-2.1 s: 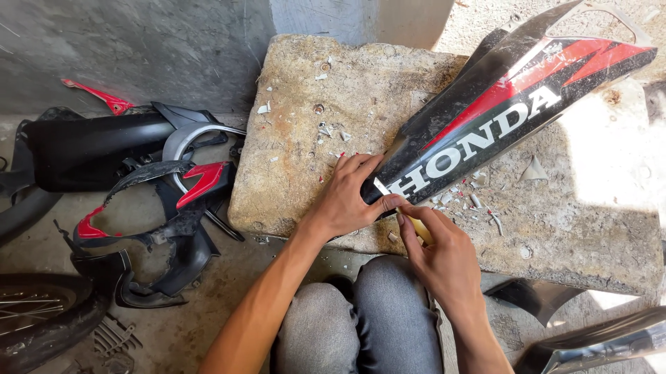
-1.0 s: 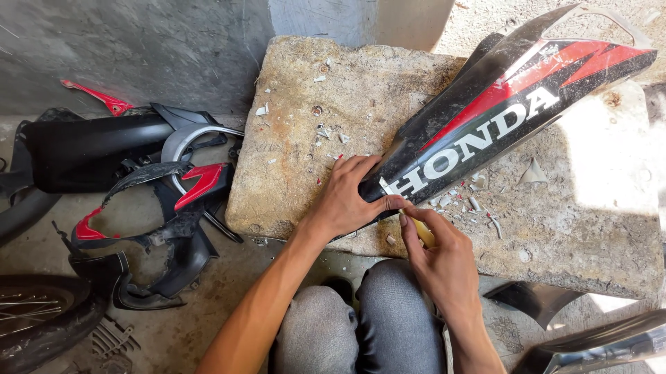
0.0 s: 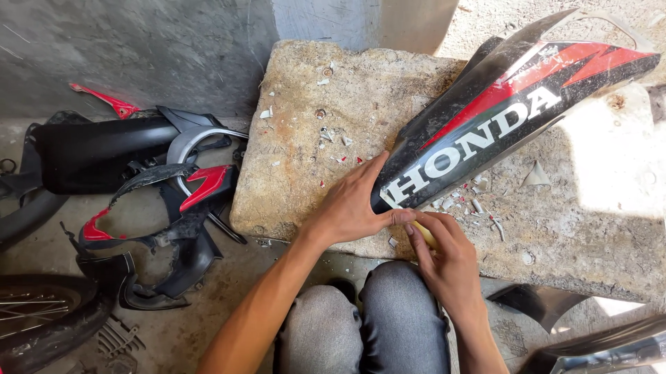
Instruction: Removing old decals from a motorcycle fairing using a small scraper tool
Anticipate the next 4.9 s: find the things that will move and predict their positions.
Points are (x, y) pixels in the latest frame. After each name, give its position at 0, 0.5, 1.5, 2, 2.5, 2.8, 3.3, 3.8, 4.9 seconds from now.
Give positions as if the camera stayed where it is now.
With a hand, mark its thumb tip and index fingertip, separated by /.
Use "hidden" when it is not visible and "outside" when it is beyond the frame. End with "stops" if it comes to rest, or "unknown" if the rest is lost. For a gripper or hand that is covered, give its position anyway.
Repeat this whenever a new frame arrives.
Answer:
yellow utility knife: (420, 229) (418, 234) (421, 232) (434, 215) (431, 227) (431, 222) (427, 228) stops
right hand: (408, 229)/(410, 215) (407, 233)/(409, 222) (411, 231)/(407, 226) (424, 218)/(417, 205) (429, 229)/(422, 225) (431, 229)/(422, 224) (418, 231)/(412, 222) (423, 231)/(417, 226) (417, 230)/(411, 224)

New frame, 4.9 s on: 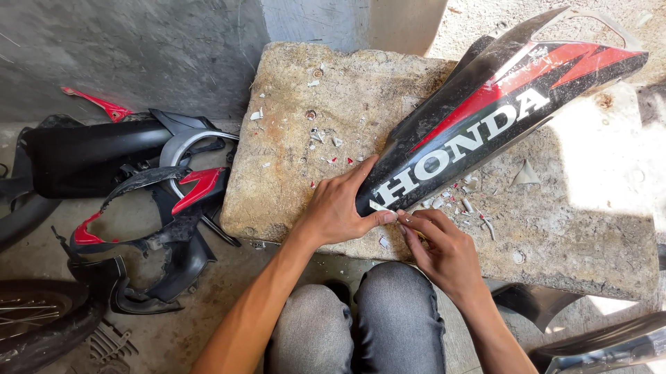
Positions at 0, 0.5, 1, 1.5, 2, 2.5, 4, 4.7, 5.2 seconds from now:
yellow utility knife: (411, 229) (412, 232) (410, 233) (408, 232) (410, 234) (408, 237) (389, 210) (482, 200) (498, 220)
right hand: (406, 230)/(400, 224) (401, 230)/(396, 221) (400, 231)/(400, 220) (398, 227)/(394, 220) (396, 227)/(394, 221) (393, 232)/(396, 220) (387, 216)/(389, 202) (460, 193)/(464, 191) (417, 208)/(420, 193)

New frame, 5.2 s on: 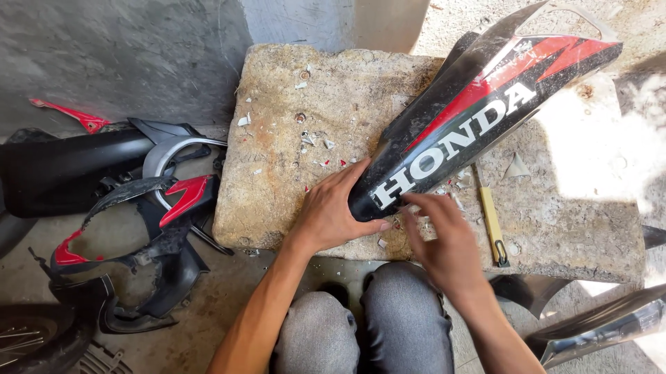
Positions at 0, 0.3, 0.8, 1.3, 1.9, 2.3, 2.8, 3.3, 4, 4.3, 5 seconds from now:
yellow utility knife: (490, 216) (490, 216) (490, 216) (512, 195) (407, 235) (406, 233) (408, 235) (409, 237) (412, 235) (410, 235) (407, 230)
left hand: (385, 224)/(368, 160) (385, 223)/(367, 160) (388, 219)/(369, 160) (375, 194)/(366, 161) (398, 223)/(364, 162) (389, 216)/(362, 163) (389, 214)/(362, 160) (391, 216)/(362, 160) (395, 212)/(361, 157) stops
right hand: (410, 209)/(412, 194) (383, 212)/(384, 209) (420, 206)/(418, 211) (507, 207)/(520, 197) (399, 239)/(397, 223) (398, 237)/(397, 222) stops

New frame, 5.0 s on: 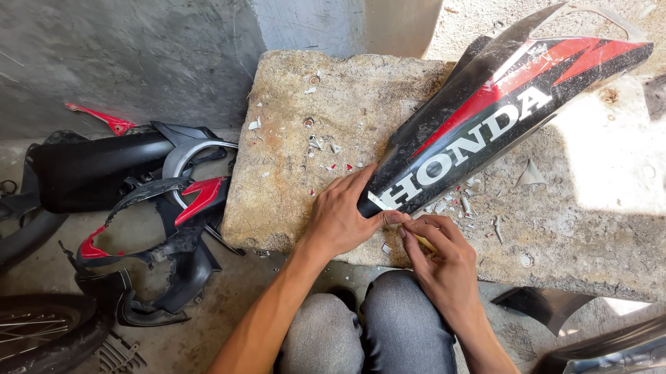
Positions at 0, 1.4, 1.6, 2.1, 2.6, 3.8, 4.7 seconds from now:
left hand: (404, 217)/(373, 164) (403, 212)/(376, 178) (403, 213)/(377, 179) (406, 217)/(378, 184) (404, 215)/(378, 189) (403, 214)/(381, 159) (403, 215)/(380, 161)

